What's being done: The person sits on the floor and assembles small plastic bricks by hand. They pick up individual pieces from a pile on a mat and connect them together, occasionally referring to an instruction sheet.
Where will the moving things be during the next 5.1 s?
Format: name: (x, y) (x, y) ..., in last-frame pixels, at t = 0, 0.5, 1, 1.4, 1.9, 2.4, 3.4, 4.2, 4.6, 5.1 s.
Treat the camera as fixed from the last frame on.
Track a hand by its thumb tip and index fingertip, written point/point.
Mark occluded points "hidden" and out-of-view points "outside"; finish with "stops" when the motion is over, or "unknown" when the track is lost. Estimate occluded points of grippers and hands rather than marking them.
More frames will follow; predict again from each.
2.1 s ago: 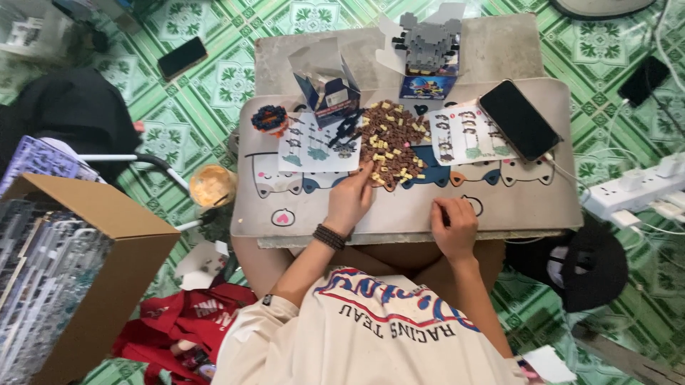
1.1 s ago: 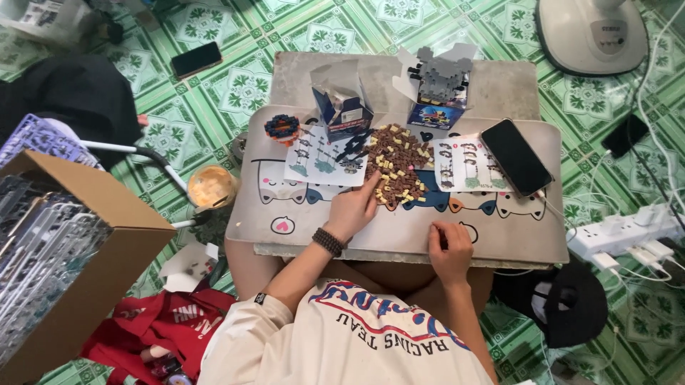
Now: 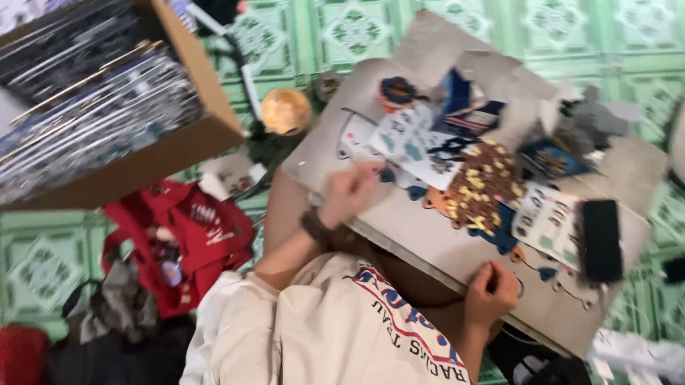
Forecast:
metal spoon with black handle: (300, 125) (300, 125) (292, 125) (293, 118) (278, 129) (280, 129) (286, 120) (285, 132) (285, 126) (287, 131)
left hand: (373, 177)/(381, 167) (296, 137)/(261, 100) (302, 133)/(296, 124) (288, 116)/(289, 111) (278, 143)/(272, 138) (281, 141)/(274, 138) (287, 137)/(280, 132) (290, 145)/(283, 141) (294, 144)/(288, 139) (291, 152)/(286, 146)
right hand: (491, 265)/(491, 263) (495, 269)/(494, 266) (495, 268)/(495, 266) (494, 269)/(494, 266) (495, 272)/(497, 269) (497, 275)/(497, 273) stops

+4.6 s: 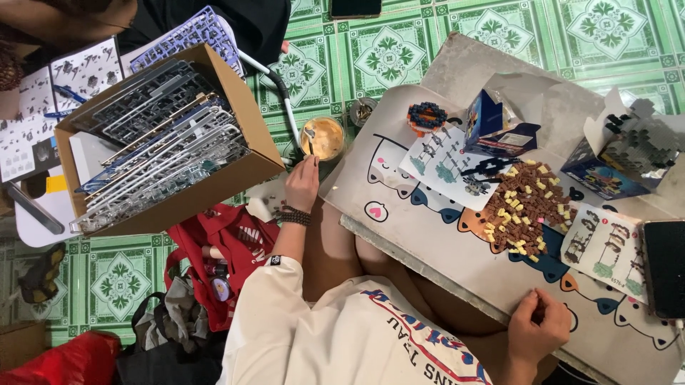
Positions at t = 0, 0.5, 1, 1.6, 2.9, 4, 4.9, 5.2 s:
metal spoon with black handle: (310, 145) (312, 150) (307, 153) (312, 142) (319, 144) (315, 153) (322, 150) (327, 146)
left hand: (319, 161)/(313, 158) (317, 170)/(311, 164) (310, 161)/(304, 159) (317, 158)/(311, 153) (309, 163)/(307, 155) (292, 171)/(294, 166) (306, 166)/(307, 164) (317, 162)/(319, 162)

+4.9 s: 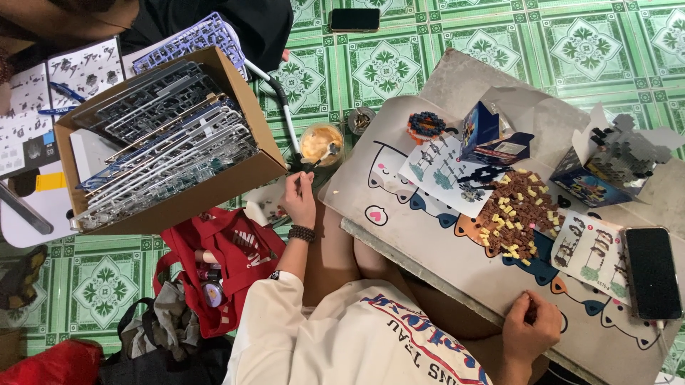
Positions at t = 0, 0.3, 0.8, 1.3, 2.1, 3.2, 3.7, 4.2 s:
metal spoon with black handle: (320, 160) (325, 157) (320, 156) (328, 158) (366, 151) (487, 367) hidden (323, 110)
left hand: (303, 176)/(305, 174) (315, 172)/(316, 172) (309, 170)/(310, 170) (317, 170)/(318, 171) (285, 169)/(293, 167) (471, 186)/(479, 206) unknown
right hand: (527, 296)/(529, 293) (528, 298)/(528, 295) (528, 298)/(529, 295) (530, 298)/(529, 295) (533, 298)/(533, 295) (496, 369)/(475, 352) unknown

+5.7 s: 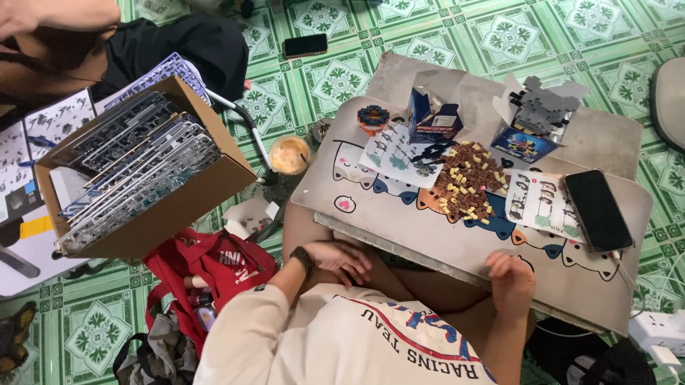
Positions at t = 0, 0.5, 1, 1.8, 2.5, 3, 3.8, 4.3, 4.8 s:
left hand: (361, 264)/(370, 267) (370, 248)/(376, 267) (366, 263)/(373, 278) (366, 260)/(374, 278) (368, 257)/(376, 275) (367, 261)/(374, 278) (379, 279)/(383, 268) (397, 220)/(402, 210) (422, 219)/(419, 199)
right hand: (511, 261)/(498, 280) (541, 266)/(529, 286) (463, 283)/(456, 293) (484, 263)/(468, 275) (544, 312)/(503, 320) (527, 248)/(493, 282) (357, 352)/(350, 339) (379, 279)/(379, 273) (461, 252)/(461, 255)

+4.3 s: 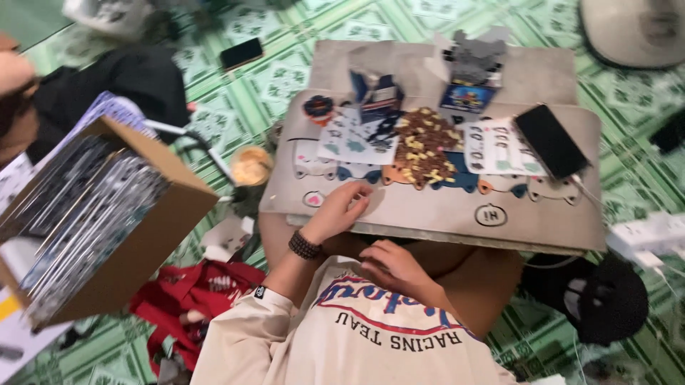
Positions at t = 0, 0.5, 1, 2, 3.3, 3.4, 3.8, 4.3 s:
left hand: (370, 201)/(374, 190) (395, 194)/(389, 176) (405, 186)/(398, 170) (379, 188)/(373, 167) (449, 198)/(464, 175) (448, 195)/(464, 172) (451, 193)/(456, 172) (450, 187)/(457, 170)
right hand: (367, 263)/(366, 257) (439, 216)/(439, 219) (441, 217)/(441, 219) (463, 202)/(468, 189) (464, 181)/(478, 161) (464, 178)/(480, 159) (469, 175)/(489, 160) (464, 176)/(492, 159)

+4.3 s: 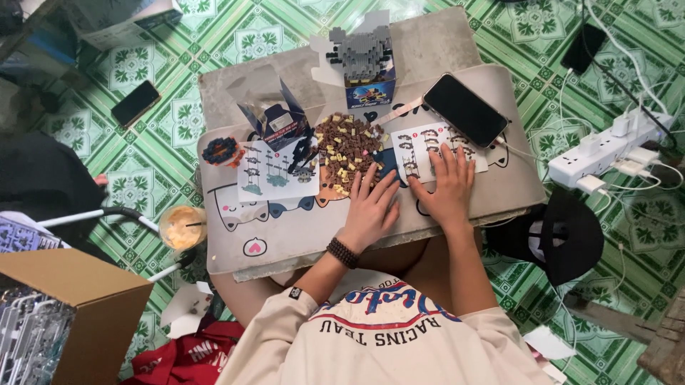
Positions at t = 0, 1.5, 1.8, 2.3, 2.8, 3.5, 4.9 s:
right hand: (409, 179)/(430, 153) (431, 175)/(427, 175) (426, 196)/(417, 194) (430, 188)/(425, 180) (423, 211)/(418, 204) (392, 217)/(394, 213) (379, 224)/(386, 218)

